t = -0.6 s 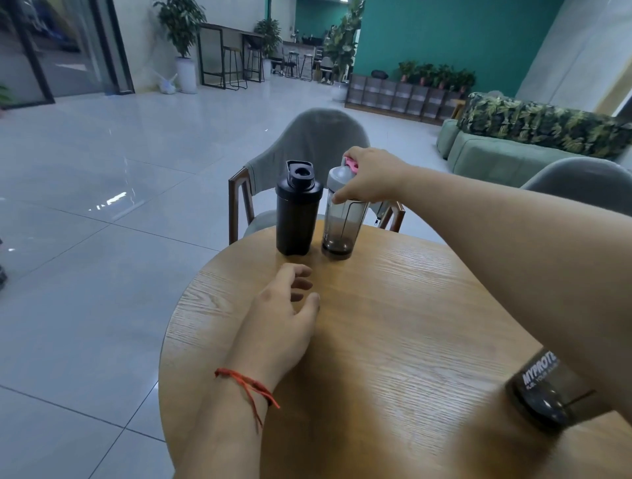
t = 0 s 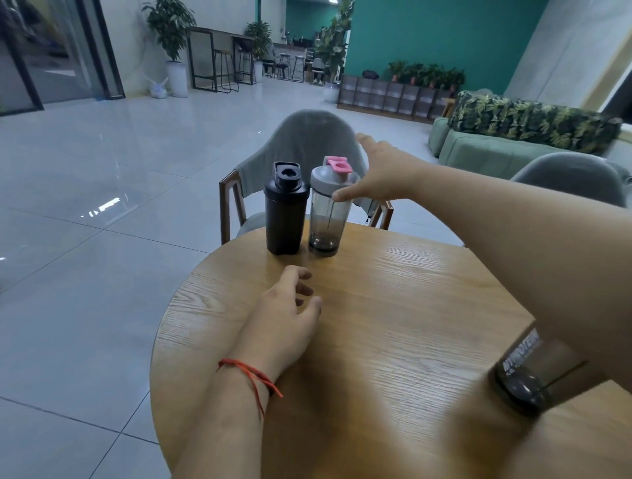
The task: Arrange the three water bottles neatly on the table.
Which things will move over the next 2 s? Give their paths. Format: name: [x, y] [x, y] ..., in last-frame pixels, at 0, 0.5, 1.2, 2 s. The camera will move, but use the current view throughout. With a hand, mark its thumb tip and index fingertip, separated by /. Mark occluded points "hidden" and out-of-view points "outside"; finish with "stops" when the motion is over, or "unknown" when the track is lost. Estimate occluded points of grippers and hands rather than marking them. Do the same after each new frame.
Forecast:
clear shaker bottle with gray lid and pink cap: [549, 365] [549, 365] [480, 289] [373, 211]
left hand: [317, 291]/[310, 266] [424, 331]/[421, 299] [378, 321]/[372, 291] [354, 301]/[349, 281]
right hand: [329, 200]/[356, 134] [550, 274]/[543, 246] [495, 303]/[502, 235] [365, 202]/[381, 162]

